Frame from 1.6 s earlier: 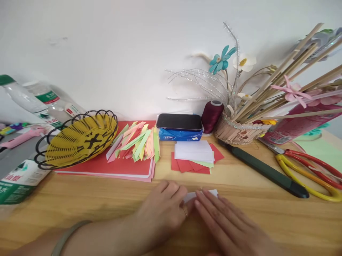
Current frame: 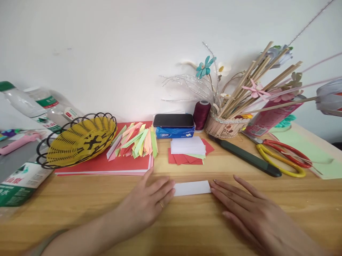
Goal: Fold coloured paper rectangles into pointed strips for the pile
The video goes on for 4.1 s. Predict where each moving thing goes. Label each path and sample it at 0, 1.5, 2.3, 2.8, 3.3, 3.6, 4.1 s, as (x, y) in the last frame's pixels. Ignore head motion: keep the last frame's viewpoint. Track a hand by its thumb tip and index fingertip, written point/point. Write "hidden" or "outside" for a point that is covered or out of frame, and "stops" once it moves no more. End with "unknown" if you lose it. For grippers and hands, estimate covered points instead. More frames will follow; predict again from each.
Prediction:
white paper rectangle: (192, 188) (215, 164) (198, 164) (209, 159) (204, 171) (206, 181) (208, 182)
left hand: (166, 202)/(175, 193) (176, 157)/(176, 158) (196, 155)/(190, 156) (188, 147)/(189, 148) (220, 177)/(211, 161) (219, 183)/(212, 164) (207, 174)/(208, 170)
right hand: (224, 211)/(208, 191) (223, 162)/(223, 173) (211, 167)/(207, 170) (216, 168)/(212, 174) (214, 175)/(206, 172) (223, 178)/(209, 163) (228, 202)/(204, 196)

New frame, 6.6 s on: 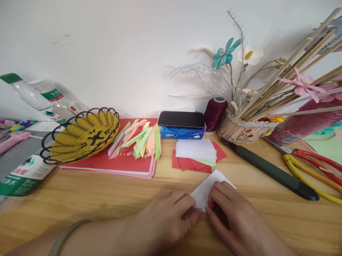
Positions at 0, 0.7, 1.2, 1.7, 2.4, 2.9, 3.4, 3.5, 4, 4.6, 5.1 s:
white paper rectangle: (209, 192) (214, 197) (209, 228) (211, 233) (210, 233) (211, 236) (210, 234) (210, 234) (210, 235) (211, 237) (207, 233)
left hand: (197, 215)/(195, 215) (195, 203)/(191, 198) (193, 202)/(191, 205) (195, 204)/(197, 203) (192, 201)/(191, 202) (191, 208)/(196, 203) (190, 207)/(196, 200) (191, 205)/(196, 199) (191, 209)/(197, 200) (192, 213)/(199, 200) (185, 197)/(197, 199)
right hand: (210, 204)/(209, 213) (218, 228)/(201, 220) (214, 204)/(211, 204) (212, 204)/(205, 205) (223, 221)/(201, 212) (227, 229)/(198, 213) (229, 228)/(202, 212) (228, 226)/(201, 211) (223, 221)/(198, 204) (229, 224)/(204, 207) (233, 255)/(216, 250)

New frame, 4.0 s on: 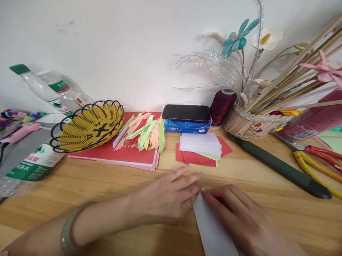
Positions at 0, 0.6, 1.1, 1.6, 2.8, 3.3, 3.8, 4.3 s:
white paper rectangle: (213, 226) (214, 228) (209, 224) (205, 191) (202, 185) stops
left hand: (194, 200)/(201, 192) (195, 204)/(202, 193) (189, 189)/(201, 192) (194, 209)/(198, 204) (188, 214)/(190, 207) (190, 206)/(197, 199) (191, 208)/(196, 203) (190, 207)/(195, 204)
right hand: (226, 214)/(202, 196) (233, 217)/(207, 199) (236, 246)/(219, 240) (214, 210)/(209, 211) (206, 198)/(203, 207) (205, 194)/(205, 202) (206, 193)/(204, 201) (205, 193)/(203, 198)

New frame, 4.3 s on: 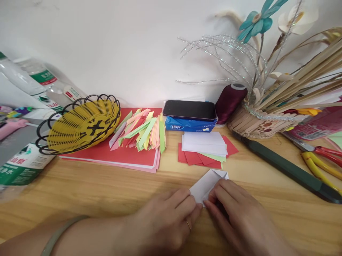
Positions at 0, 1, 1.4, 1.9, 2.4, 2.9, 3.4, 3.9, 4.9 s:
white paper rectangle: (206, 188) (207, 217) (213, 230) (211, 232) (210, 231) (211, 231) (212, 234) (212, 234) (202, 230)
left hand: (194, 213)/(199, 209) (197, 205)/(194, 199) (198, 204)/(197, 193) (199, 203)/(196, 195) (199, 204)/(195, 194) (199, 204)/(190, 207) (199, 209)/(198, 205) (196, 212)/(203, 204) (186, 200)/(206, 202)

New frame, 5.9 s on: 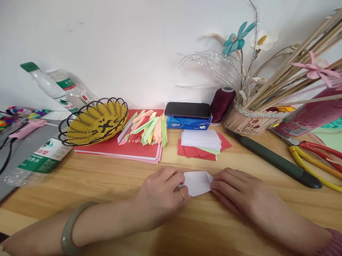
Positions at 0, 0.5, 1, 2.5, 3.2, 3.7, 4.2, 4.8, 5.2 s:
white paper rectangle: (196, 183) (197, 178) (198, 178) (196, 179) (195, 179) (195, 179) (196, 180) (203, 202) (202, 198)
left hand: (188, 188)/(182, 192) (184, 178)/(183, 185) (179, 179)/(182, 180) (188, 183)/(184, 187) (174, 195)/(190, 185) (172, 195)/(183, 185) (170, 193)/(183, 185) (198, 193)/(201, 182) (198, 183)/(204, 175)
right hand: (216, 192)/(213, 194) (214, 186)/(213, 191) (213, 181)/(214, 188) (213, 177)/(215, 187) (212, 180)/(216, 188) (222, 196)/(202, 184) (238, 202)/(213, 189) outside/(194, 247) (227, 200)/(212, 187)

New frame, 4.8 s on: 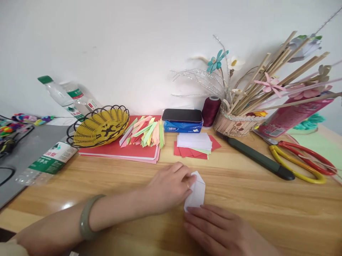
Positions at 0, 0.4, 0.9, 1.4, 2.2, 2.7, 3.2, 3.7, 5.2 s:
white paper rectangle: (195, 193) (194, 190) (195, 176) (196, 175) (196, 173) (195, 173) (192, 172) stops
left hand: (191, 187)/(195, 178) (191, 177)/(196, 171) (187, 181)/(187, 177) (189, 178)/(188, 178) (184, 173)/(184, 177) (183, 173)/(183, 176) (184, 172)/(187, 172) (181, 180)/(187, 177) (180, 173)/(185, 175)
right hand: (211, 239)/(187, 228) (215, 191)/(203, 181) (217, 186)/(206, 179) (211, 179)/(207, 181) (210, 171)/(210, 178) (210, 175)/(202, 173) (213, 183)/(194, 173) (216, 182)/(195, 174) (218, 188)/(195, 176)

